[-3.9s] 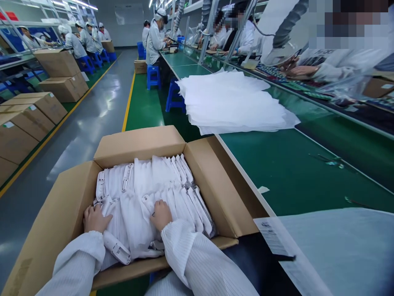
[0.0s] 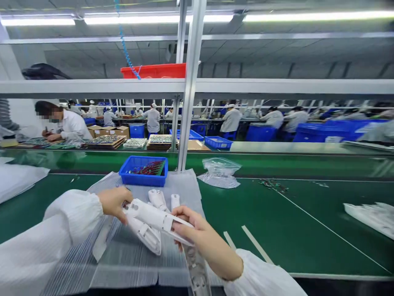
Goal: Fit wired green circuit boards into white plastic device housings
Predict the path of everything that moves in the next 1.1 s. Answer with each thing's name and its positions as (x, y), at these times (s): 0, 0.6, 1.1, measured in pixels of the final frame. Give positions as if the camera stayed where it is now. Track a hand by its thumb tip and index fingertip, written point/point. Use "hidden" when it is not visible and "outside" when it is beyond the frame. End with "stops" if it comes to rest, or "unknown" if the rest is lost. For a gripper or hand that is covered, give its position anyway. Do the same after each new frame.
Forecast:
bunch of white plastic housings: (151, 224) (158, 214) (158, 214)
right hand: (171, 221)/(171, 218) (190, 192)/(192, 186) (192, 206)/(184, 211)

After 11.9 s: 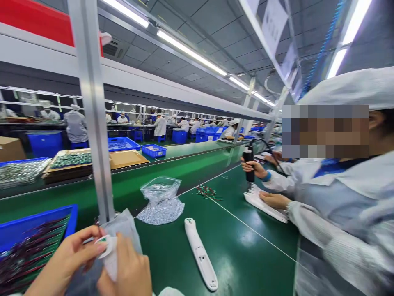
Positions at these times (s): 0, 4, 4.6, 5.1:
white plastic housing: (111, 257) (175, 248) stops
white plastic housing: hidden outside (98, 274) (86, 290)
left hand: (107, 240)/(103, 241) outside outside/(57, 286) outside
right hand: (101, 259)/(111, 233) outside (95, 268)/(98, 257) (85, 284)/(85, 272)

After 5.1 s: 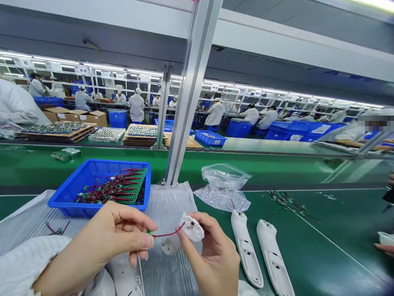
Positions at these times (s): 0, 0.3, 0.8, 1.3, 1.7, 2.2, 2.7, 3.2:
white plastic housing: (185, 233) (177, 240) (155, 266) (151, 277) (150, 278) (152, 280) (154, 280) (158, 276)
small green circuit board with red wire: (150, 234) (150, 241) (159, 248) (155, 244) (155, 245) (151, 242) (155, 244) (158, 240)
left hand: (155, 239)/(157, 231) (159, 248)/(159, 241) (163, 248)/(157, 253) (159, 240)/(151, 248) (159, 241)/(149, 253) (159, 258)/(146, 241) (156, 239)/(150, 251) (152, 235)/(158, 241)
right hand: (181, 228)/(185, 219) (173, 236)/(175, 227) (151, 259)/(165, 247) (149, 260)/(164, 245) (149, 264)/(163, 245) (148, 266)/(161, 245) (146, 269)/(161, 244) (152, 261)/(165, 240)

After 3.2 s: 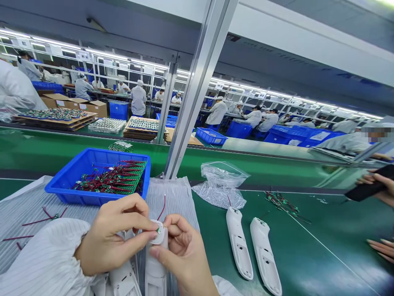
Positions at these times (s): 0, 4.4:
white plastic housing: (156, 263) (154, 238)
left hand: (152, 224)/(158, 230) (147, 227)/(156, 220)
right hand: (150, 249)/(163, 230) (148, 249)/(147, 208)

